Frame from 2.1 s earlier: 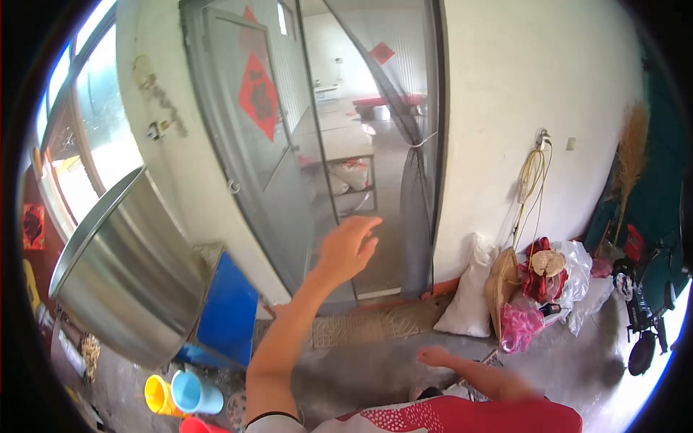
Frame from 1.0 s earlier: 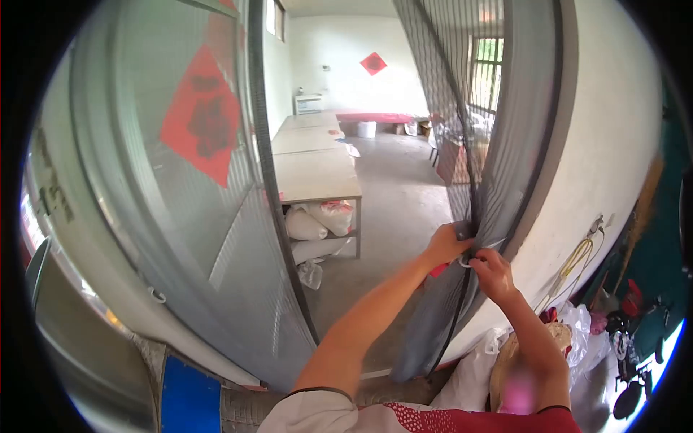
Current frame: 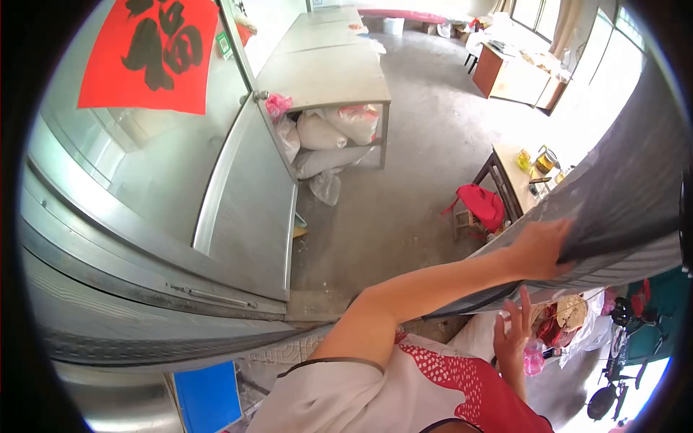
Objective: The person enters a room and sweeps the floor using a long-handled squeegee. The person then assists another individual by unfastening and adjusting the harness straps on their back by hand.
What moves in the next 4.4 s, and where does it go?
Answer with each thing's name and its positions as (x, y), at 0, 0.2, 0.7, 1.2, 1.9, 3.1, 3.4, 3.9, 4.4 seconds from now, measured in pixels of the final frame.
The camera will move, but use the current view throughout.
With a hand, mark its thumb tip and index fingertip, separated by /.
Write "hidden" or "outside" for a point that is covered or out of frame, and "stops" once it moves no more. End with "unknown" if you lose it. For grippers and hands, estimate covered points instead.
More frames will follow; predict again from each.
gray mesh door curtain: (601, 222) (622, 247) (539, 232) hidden hidden hidden hidden hidden hidden
metal and glass door with red decoration: (189, 152) (189, 152) (189, 152) (189, 152) (174, 185) (313, 305) (351, 267) (342, 325) (283, 283)
left hand: (567, 263)/(565, 224) (570, 284)/(583, 239) (490, 228)/(527, 204) (286, 80)/(280, 77) (268, 86)/(265, 84) (409, 185)/(408, 189) (415, 148)/(416, 154) (385, 191)/(385, 197) (318, 217)/(319, 222)
right hand: (504, 317)/(508, 307) (476, 310)/(480, 294) (460, 256)/(469, 250) (427, 222)/(430, 221) (388, 130)/(389, 133) (374, 167)/(371, 173) (386, 187)/(385, 192) (332, 177)/(331, 179) (280, 166)/(283, 166)

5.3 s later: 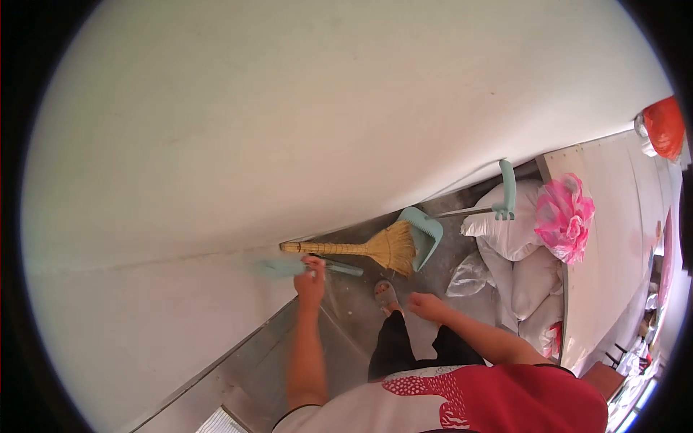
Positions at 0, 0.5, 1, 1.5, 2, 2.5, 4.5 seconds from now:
teal long-handled squeegee broom: (314, 266) (447, 346) (487, 368) (489, 386) (474, 356) (467, 351) (489, 395)
left hand: (322, 263)/(320, 265) (443, 347)/(447, 340) (520, 254)/(542, 232) (368, 272)/(367, 255) (317, 258)/(320, 248) (318, 250)/(323, 244) (481, 336)/(484, 325)
right hand: (409, 306)/(411, 303) (468, 359)/(457, 359) (495, 410)/(497, 392) (489, 420)/(493, 407) (481, 398)/(487, 384) (473, 397)/(479, 382) (485, 411)/(484, 414)

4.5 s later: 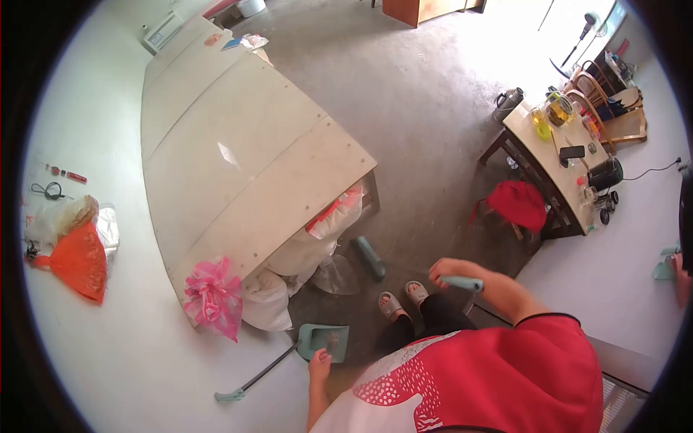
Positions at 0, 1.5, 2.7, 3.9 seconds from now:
teal long-handled squeegee broom: (417, 273) (419, 136) (373, 58) (313, 59)
left hand: (331, 357)/(325, 351) (362, 118)/(356, 112) (336, 107)/(316, 102) (271, 63)/(262, 60)
right hand: (434, 282)/(439, 280) (437, 136)/(437, 139) (383, 60)/(385, 61) (323, 55)/(322, 59)

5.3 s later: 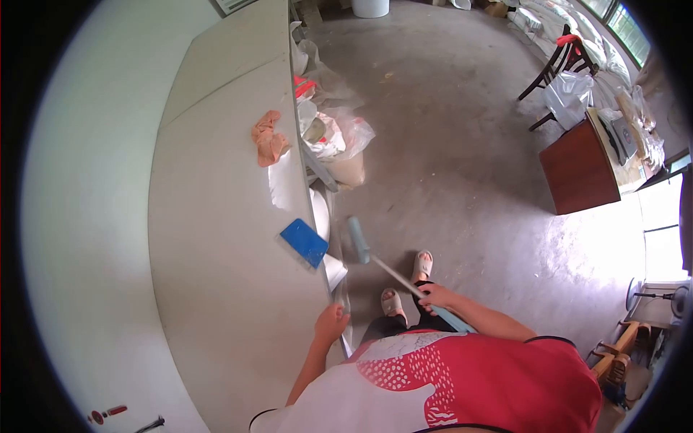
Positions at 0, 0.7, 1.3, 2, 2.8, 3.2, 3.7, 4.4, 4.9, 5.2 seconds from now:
teal long-handled squeegee broom: (406, 284) (460, 172) (498, 123) (516, 87) (534, 48) (556, 53) (538, 27) (533, 20) (527, 11) (516, 6)
left hand: (348, 317)/(341, 308) (384, 201)/(378, 196) (411, 70)/(409, 68) (454, 49)/(448, 51) (479, 15)/(476, 16) (475, 20)/(473, 20) (494, 13)/(492, 14) (499, 3)/(496, 4) outside/(517, 1) (504, 5)/(501, 6)
right hand: (421, 304)/(416, 292) (470, 188)/(471, 189) (500, 139)/(499, 139) (515, 96)/(514, 97) (531, 51)/(531, 52) (547, 50)/(548, 52) (541, 29)/(540, 31) (535, 22)/(535, 24) (531, 14)/(530, 14) (524, 9)/(524, 10)

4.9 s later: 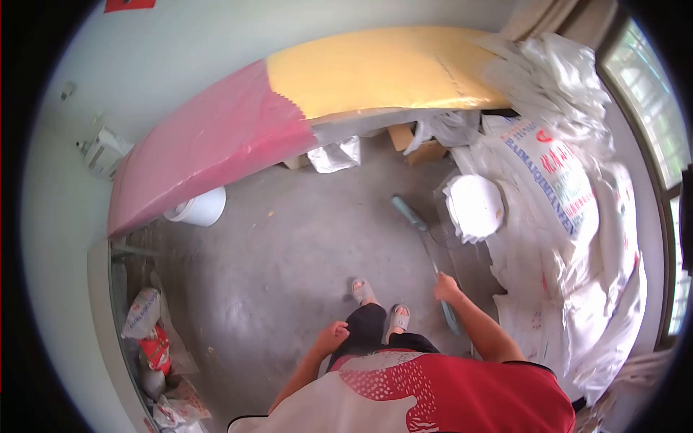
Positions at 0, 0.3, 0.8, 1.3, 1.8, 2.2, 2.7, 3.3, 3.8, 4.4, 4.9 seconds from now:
teal long-handled squeegee broom: (432, 262) (396, 258) (418, 181) (336, 206) (328, 176) (268, 247) (249, 190) (236, 202) (240, 207) (237, 204) (196, 291)
left hand: (346, 334)/(344, 327) (307, 332)/(303, 331) (305, 276)/(302, 275) (324, 296)/(321, 299) (321, 302)/(320, 305) (290, 326)/(291, 328) (292, 331)/(293, 334) (247, 291)/(250, 293) (267, 295)/(271, 298) (246, 289)/(250, 293) (244, 322)/(249, 324)
right hand: (434, 287)/(435, 279) (410, 282)/(410, 282) (423, 201)/(424, 200) (361, 205)/(354, 203) (341, 181)/(342, 181) (286, 235)/(284, 234) (261, 196)/(262, 197) (251, 194)/(244, 193) (253, 206)/(252, 203) (250, 166)/(242, 178) (203, 263)/(198, 272)

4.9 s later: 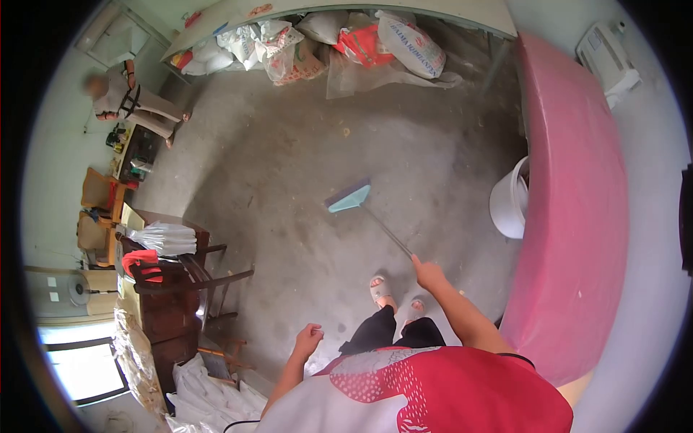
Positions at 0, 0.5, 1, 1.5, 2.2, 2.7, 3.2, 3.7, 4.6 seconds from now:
teal long-handled squeegee broom: (395, 240) (442, 243) (487, 211) (464, 166) (518, 108) (496, 87) (525, 72) (519, 73) (510, 85)
left hand: (321, 334)/(320, 329) (322, 322)/(319, 319) (378, 264)/(374, 262) (385, 253)/(380, 252) (392, 160)/(389, 161) (440, 112)/(436, 114) (433, 107)/(429, 109) (450, 107)/(446, 110) (442, 107)/(438, 111)
right hand: (424, 275)/(418, 259) (466, 279)/(462, 263) (504, 249)/(504, 239) (473, 181)/(471, 179) (516, 123)/(519, 125) (521, 103)/(516, 101) (529, 80)/(530, 79) (517, 70)/(517, 69) (515, 90)/(515, 89)

